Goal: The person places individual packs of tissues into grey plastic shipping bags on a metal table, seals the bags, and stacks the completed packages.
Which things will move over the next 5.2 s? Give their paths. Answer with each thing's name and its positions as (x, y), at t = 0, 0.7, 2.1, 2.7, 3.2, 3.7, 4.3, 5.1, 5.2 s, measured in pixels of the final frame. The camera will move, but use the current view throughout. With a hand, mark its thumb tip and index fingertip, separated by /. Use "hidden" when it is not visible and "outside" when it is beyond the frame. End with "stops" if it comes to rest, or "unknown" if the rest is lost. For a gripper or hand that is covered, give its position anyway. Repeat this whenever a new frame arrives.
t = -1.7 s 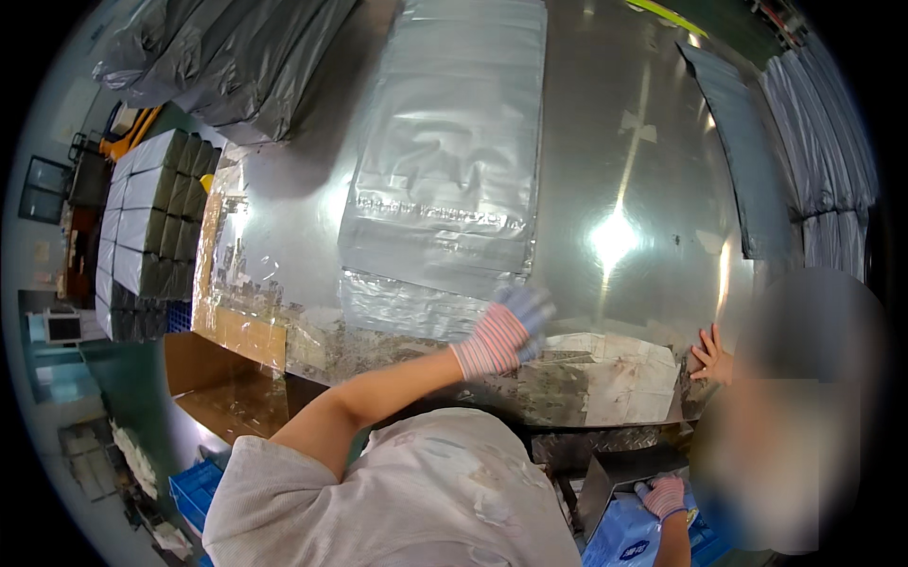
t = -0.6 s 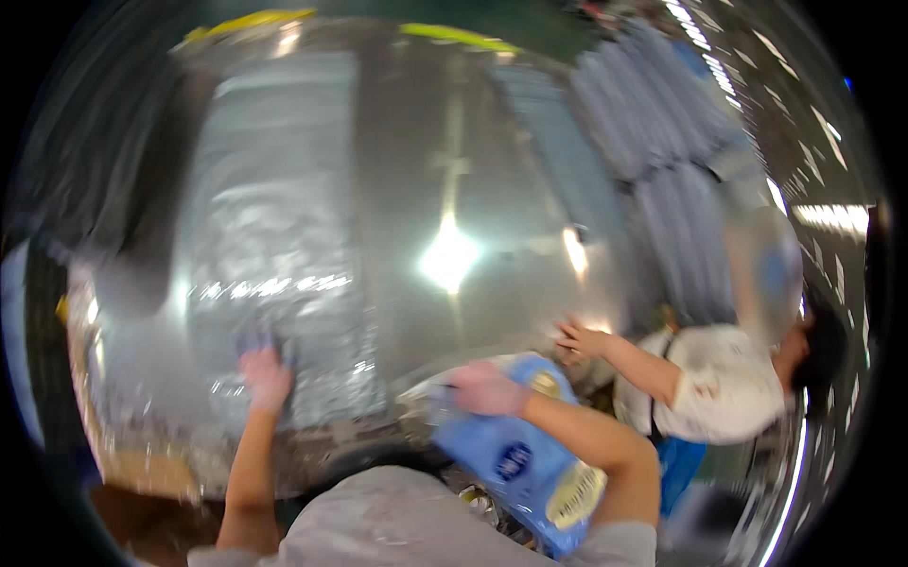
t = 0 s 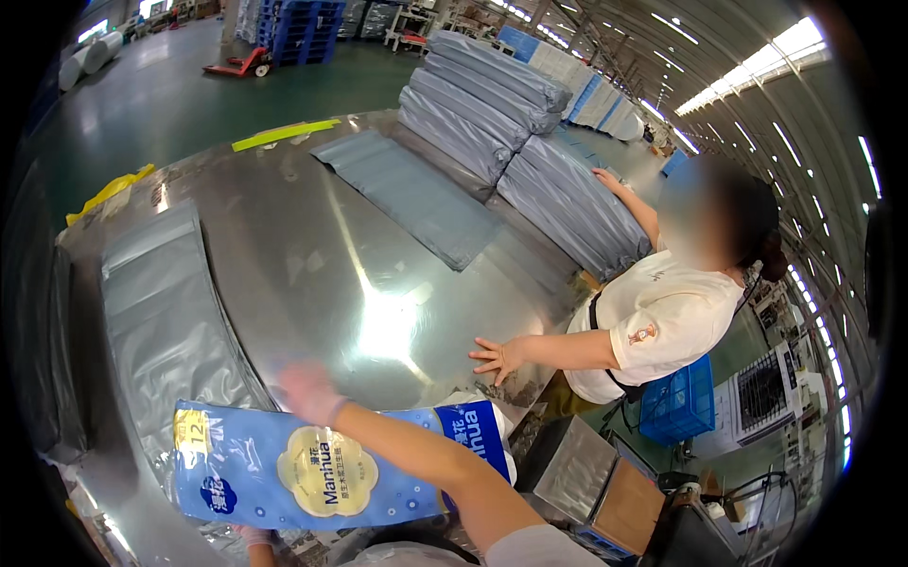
blue tissue pack: (338, 468) (294, 455) (287, 467) (277, 523) (277, 523) (277, 523) (277, 523) hidden hidden
grey plastic shipping bag: (170, 326) (170, 326) (170, 326) (170, 326) (167, 333) (181, 345) (182, 406) (260, 488) (258, 490)
left hand: (258, 497)/(241, 491) (168, 427)/(157, 422) (273, 511)/(250, 503) outside (154, 422)/(150, 412) (170, 434)/(163, 431) (226, 544)/(204, 529) outside outside
right hand: (283, 391)/(280, 373) (324, 431)/(344, 418) (336, 496)/(366, 488) (328, 492)/(330, 487) (240, 362)/(241, 357) (261, 394)/(258, 388) (326, 489)/(317, 465) (413, 563)/(417, 559) (409, 565)/(409, 561)

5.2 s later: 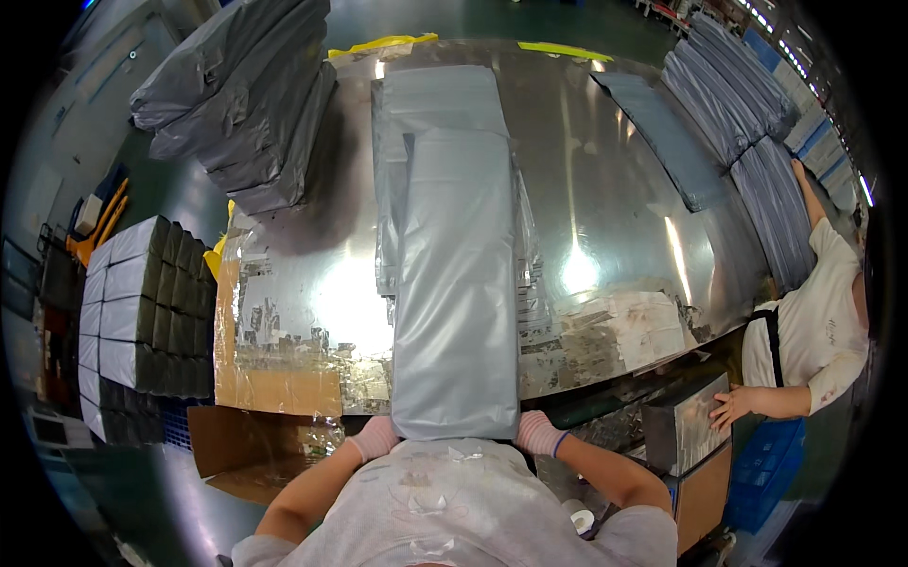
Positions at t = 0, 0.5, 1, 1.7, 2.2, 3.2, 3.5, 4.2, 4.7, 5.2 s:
grey plastic shipping bag: (455, 283) (446, 283) (436, 301) (436, 303) (431, 302) (449, 283) (443, 282) (427, 257) (276, 266) (166, 76)
left hand: (405, 439)/(408, 430) (375, 398)/(374, 396) (460, 402)/(457, 389) (345, 438)/(343, 435) (376, 374)/(356, 348) (429, 386)/(412, 349) (392, 408)/(386, 397) (412, 303)/(402, 298) (327, 261)/(345, 236) (86, 179)/(105, 120)
right hand: (515, 435)/(516, 432) (519, 402)/(520, 405) (506, 409)/(500, 407) (506, 419)/(501, 410) (515, 401)/(515, 403) (535, 355)/(535, 365) (536, 355)/(545, 362) (530, 294)/(519, 295) (482, 276)/(475, 257) (383, 109)/(400, 63)

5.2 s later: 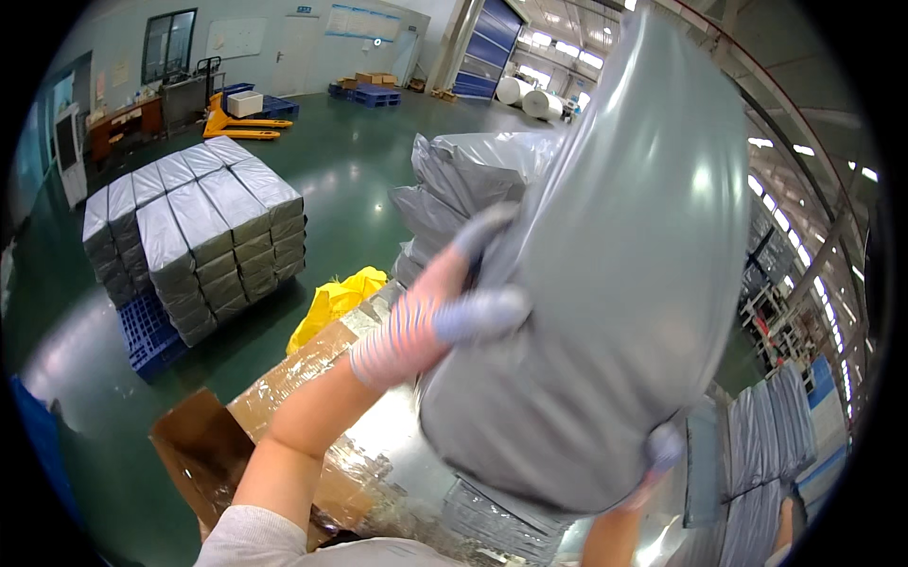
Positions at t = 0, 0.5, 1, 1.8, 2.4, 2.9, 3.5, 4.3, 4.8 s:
grey plastic shipping bag: (603, 283) (495, 148) (483, 138) (486, 146) (479, 131) (498, 141) (503, 140) (519, 142) (503, 149)
left hand: (521, 295)/(518, 213) (476, 87)/(465, 89) (450, 211)/(424, 191) (427, 395)/(415, 369) (395, 186)/(402, 199) (406, 202)/(410, 197) (421, 180)/(417, 178) (448, 193)/(431, 184) (435, 214)/(427, 208)
right hand: (655, 435)/(668, 400) (559, 134)/(554, 151) (506, 137)/(534, 116) (512, 172)/(536, 128) (520, 154)/(535, 118) (537, 147)/(556, 125) (541, 148)/(564, 126) (553, 152)/(574, 133) (527, 140)/(553, 123)

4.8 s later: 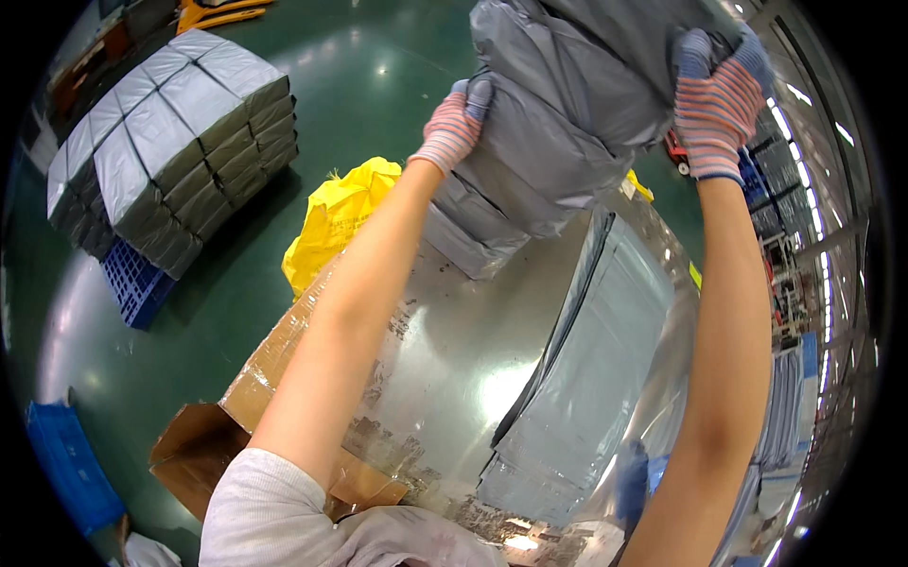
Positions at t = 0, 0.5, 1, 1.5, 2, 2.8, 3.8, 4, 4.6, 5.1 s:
grey plastic shipping bag: (638, 35) (579, 17) (668, 76) (555, 244) (374, 457) (368, 370) (393, 315) (384, 308) stops
left hand: (484, 101)/(468, 90) outside (686, 2)/outside (242, 406)/(292, 324) (210, 532)/(228, 494) (295, 484)/(307, 464) (311, 427)/(317, 415) (400, 501)/(401, 501) (572, 420)/(563, 407) (535, 490)/(550, 464)
right hand: (688, 42)/(731, 38) (696, 39)/(736, 42) (791, 142)/(748, 121) (711, 407)/(639, 349) (360, 523)/(340, 502) (408, 357)/(442, 339) (434, 492)/(450, 466) (476, 508)/(496, 492) (581, 566)/(595, 564) outside

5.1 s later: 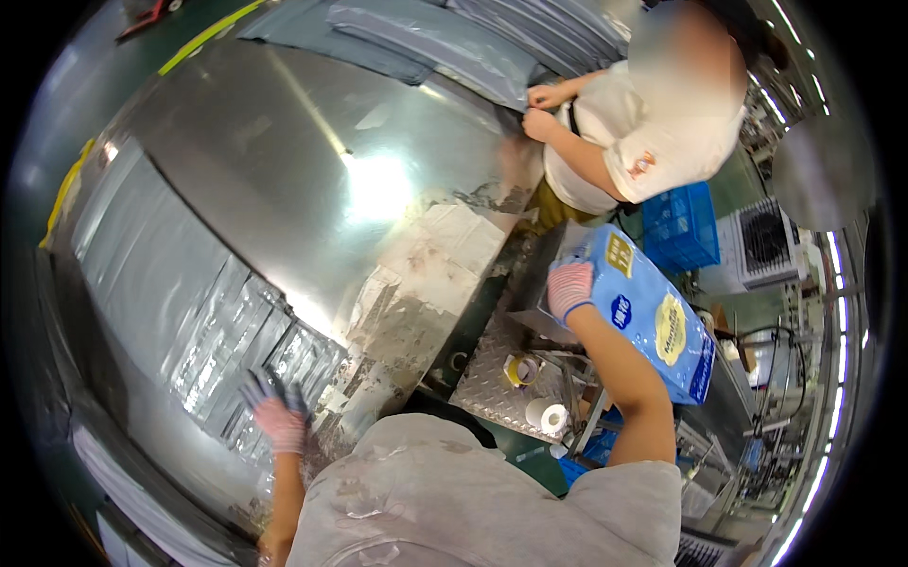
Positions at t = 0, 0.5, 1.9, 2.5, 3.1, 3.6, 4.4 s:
blue tissue pack: (645, 315) (637, 302) (311, 342) (299, 406) (284, 399) stops
grey plastic shipping bag: (156, 262) (156, 262) (156, 262) (156, 262) (135, 259) (142, 272) (255, 377)
left hand: (292, 382)/(258, 363) (332, 406)/(301, 392) (319, 450)/(294, 432) (264, 451)/(247, 440) (167, 370)/(162, 362) (145, 355)/(138, 354) (352, 516)/(346, 512)
right hand: (562, 290)/(565, 282) (573, 288)/(575, 283) (388, 287)/(398, 286) (358, 395)/(362, 378) (229, 236)/(231, 236) (219, 261)/(210, 256) (433, 422)/(428, 416)

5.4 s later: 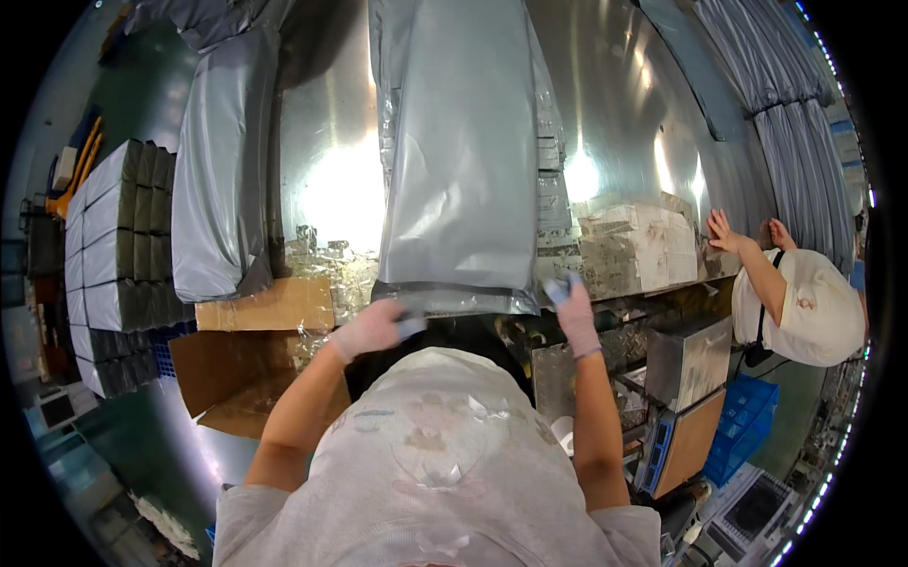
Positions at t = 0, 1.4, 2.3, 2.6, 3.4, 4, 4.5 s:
grey plastic shipping bag: (461, 156) (458, 166) (463, 162) (475, 182) (468, 148) (465, 133) (376, 123)
left hand: (424, 322)/(420, 317) (303, 334)/(285, 316) (340, 238)/(320, 208) (483, 273)/(499, 221) (389, 234)/(388, 230) (390, 153)/(395, 157) (306, 145)/(339, 133)
right hand: (552, 283)/(555, 277) (540, 286)/(532, 289) (540, 299)/(543, 302) (537, 313)/(535, 316) (551, 234)/(540, 237) (544, 175)/(531, 179) (474, 159)/(479, 162)

